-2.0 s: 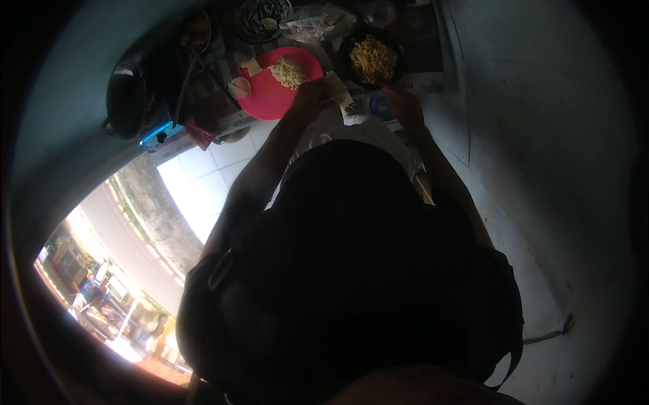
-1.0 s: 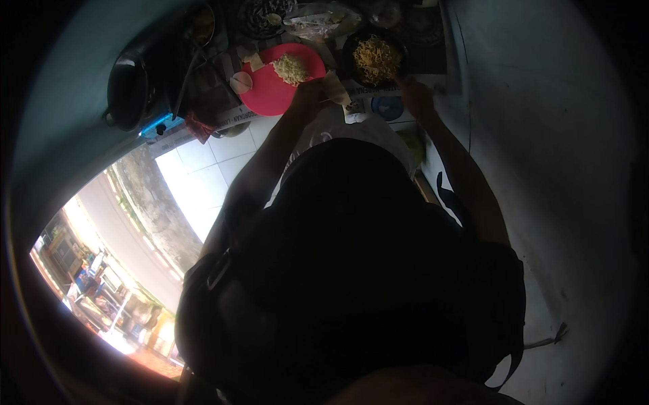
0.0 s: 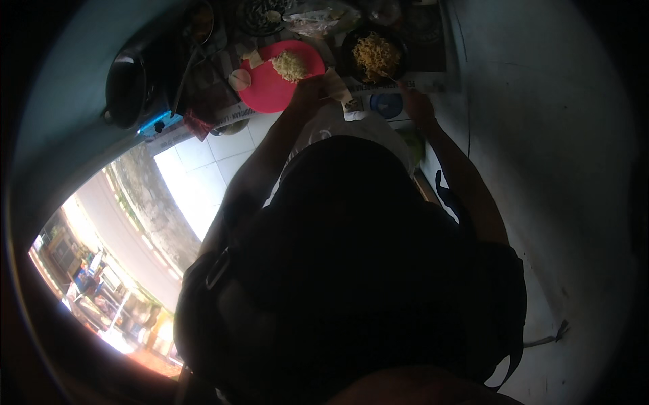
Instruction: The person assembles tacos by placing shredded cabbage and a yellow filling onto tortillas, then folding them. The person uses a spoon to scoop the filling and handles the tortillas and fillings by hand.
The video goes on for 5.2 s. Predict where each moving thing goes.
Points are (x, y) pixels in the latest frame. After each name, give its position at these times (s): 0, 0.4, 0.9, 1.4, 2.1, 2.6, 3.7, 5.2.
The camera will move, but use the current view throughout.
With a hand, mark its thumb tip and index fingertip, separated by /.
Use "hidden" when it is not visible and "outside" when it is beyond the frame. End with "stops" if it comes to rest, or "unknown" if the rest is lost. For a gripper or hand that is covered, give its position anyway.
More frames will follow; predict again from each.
right hand: (407, 100)/(399, 83) (404, 99)/(396, 80) (400, 91)/(390, 76) (410, 91)/(398, 75) (411, 89)/(398, 74) (405, 94)/(397, 79) (400, 91)/(397, 80) (416, 89)/(411, 82)

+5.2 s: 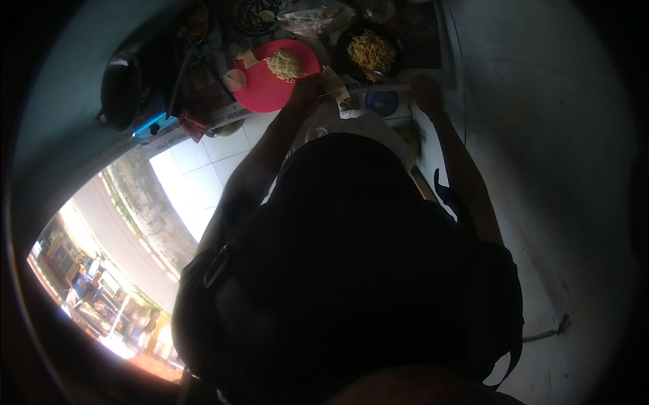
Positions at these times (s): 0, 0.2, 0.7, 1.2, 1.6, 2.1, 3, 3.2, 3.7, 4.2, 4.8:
pale tortilla wrapper: (335, 83) (333, 83) (328, 83) (327, 82) (331, 82) (329, 82) (353, 57) (370, 57) (385, 67) (394, 79) (393, 80)
shiny metal spoon: (386, 77) (390, 78) (390, 78) (389, 79) (387, 82) (387, 80) (426, 51) (431, 47) (435, 55) (455, 62) (465, 45)
left hand: (330, 94)/(330, 84) (329, 94)/(330, 82) (321, 90)/(323, 80) (324, 89)/(322, 78) (329, 94)/(326, 80) (326, 93)/(321, 82) (340, 48)/(347, 51) (353, 46)/(364, 46) (364, 45)/(379, 43) (379, 52)/(394, 50) (378, 58)/(396, 60)
right hand: (412, 86)/(406, 79) (413, 77)/(408, 75) (405, 73)/(404, 72) (405, 80)/(403, 74) (398, 82)/(396, 82) (400, 86)/(397, 86) (469, 55)/(460, 53) (480, 48)/(467, 46) (486, 41)/(473, 42) (504, 33)/(489, 37) (523, 24)/(506, 28)

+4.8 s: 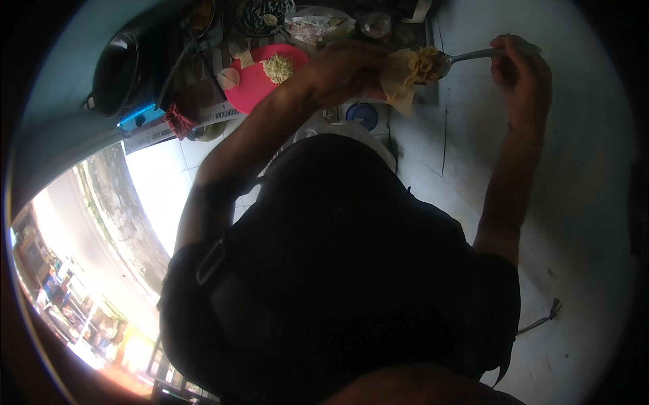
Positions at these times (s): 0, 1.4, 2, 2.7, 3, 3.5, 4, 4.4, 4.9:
pale tortilla wrapper: (398, 81) (397, 73) (398, 76) (402, 67) (403, 66) (402, 63) (404, 64) (407, 65) (423, 56)
shiny metal spoon: (461, 57) (456, 83) (462, 83) (471, 78) (480, 72) (484, 74) (475, 75) (472, 72) (479, 73)
left hand: (389, 59)/(401, 65) (383, 53)/(391, 54) (380, 45)/(394, 53) (384, 35)/(400, 47) (385, 34)/(400, 47) (385, 36)/(397, 43) (387, 35)/(401, 44) (394, 37)/(404, 45) (401, 26)/(417, 38)
right hand: (511, 41)/(496, 44) (485, 97)/(479, 90) (487, 109)/(483, 104) (511, 109)/(502, 102) (530, 97)/(517, 87) (529, 86)/(519, 79) (515, 76)/(508, 74) (506, 72)/(507, 72) (524, 119)/(510, 101)

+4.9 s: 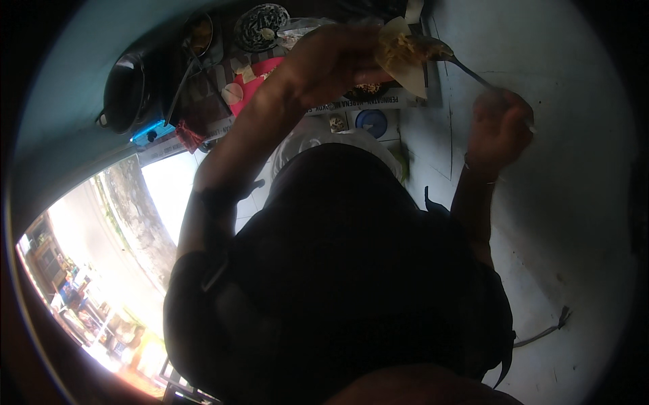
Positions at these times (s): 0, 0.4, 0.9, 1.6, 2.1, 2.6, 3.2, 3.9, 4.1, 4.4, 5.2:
pale tortilla wrapper: (400, 58) (398, 54) (392, 56) (387, 56) (369, 51) (326, 69) (326, 81) (253, 107) (224, 131) (202, 152) (170, 164)
shiny metal spoon: (462, 67) (461, 78) (443, 80) (470, 61) (451, 50) (370, 92) (370, 95) hidden hidden hidden hidden
left hand: (371, 30)/(393, 40) (367, 26)/(395, 35) (364, 30)/(386, 37) (360, 31)/(384, 35) (344, 42)/(360, 42) (297, 61)/(317, 61) (306, 76)/(323, 76) (251, 124)/(246, 103) (215, 136)/(225, 122) (186, 156)/(205, 143) (177, 174)/(174, 153)
right hand: (516, 111)/(499, 93) (519, 135)/(505, 107) (495, 115)/(483, 100) (529, 104)/(505, 85) (478, 74)/(475, 69) (383, 89)/(379, 91) (386, 94)/(396, 95) (270, 131)/(271, 118) (241, 144)/(241, 132) (212, 154)/(211, 142) (178, 175)/(178, 158)

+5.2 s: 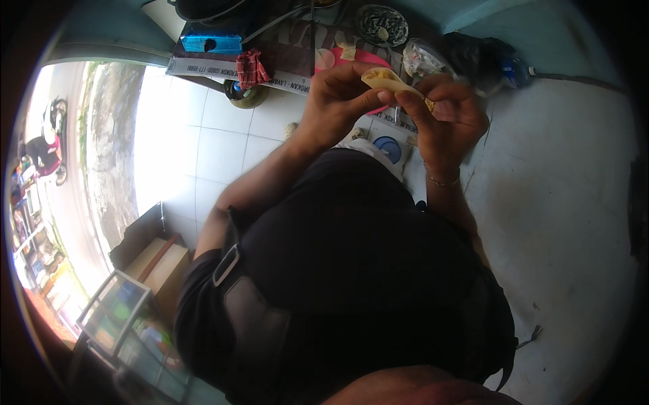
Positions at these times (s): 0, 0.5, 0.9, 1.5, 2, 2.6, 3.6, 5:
pale tortilla wrapper: (388, 82) (358, 84) (323, 87) (355, 55) (365, 18) (338, 19) outside outside
metal spoon coated in white paste: (383, 38) (383, 38) (383, 38) (383, 38) (386, 41) (401, 45) (429, 14) (446, 20)
left hand: (387, 96)/(391, 77) (348, 91)/(361, 76) (316, 91)/(333, 79) (346, 54)/(357, 52) (362, 19)/(365, 16) (336, 19)/(338, 18) outside outside
right hand: (399, 99)/(424, 90) (370, 106)/(392, 82) (338, 98)/(349, 90) (392, 59)/(401, 54) (380, 61)/(394, 56) (410, 44)/(409, 44) (461, 24)/(448, 24) (485, 41)/(472, 36)

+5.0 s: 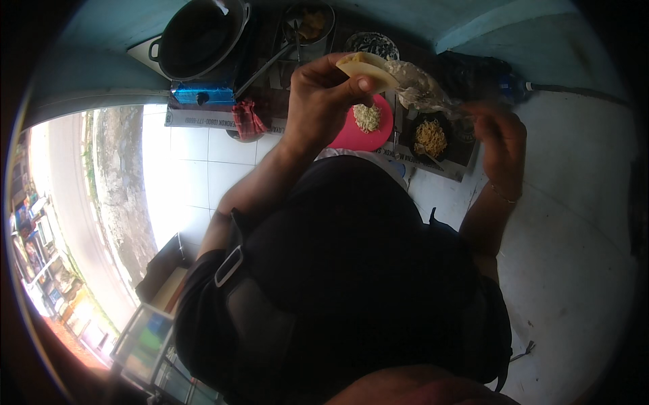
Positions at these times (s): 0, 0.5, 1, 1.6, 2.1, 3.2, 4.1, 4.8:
pale tortilla wrapper: (367, 70) (358, 82) (348, 86) (353, 73) (357, 69) (363, 69) (366, 61) (375, 60)
metal spoon coated in white paste: (436, 98) (436, 122) (413, 127) (411, 124) (433, 98) (433, 81) (445, 77) (461, 84)
left hand: (367, 83)/(369, 65) (355, 103)/(359, 71) (347, 119)/(351, 77) (358, 100)/(349, 64) (363, 87)/(354, 58) (370, 81)/(370, 61) (367, 70)/(374, 51) (358, 65)/(377, 54)
right hand: (478, 118)/(465, 110) (495, 146)/(481, 134) (489, 146)/(474, 137) (487, 145)/(471, 136) (490, 134)/(476, 120) (476, 122)/(472, 104) (484, 118)/(483, 100) (500, 113)/(498, 109)

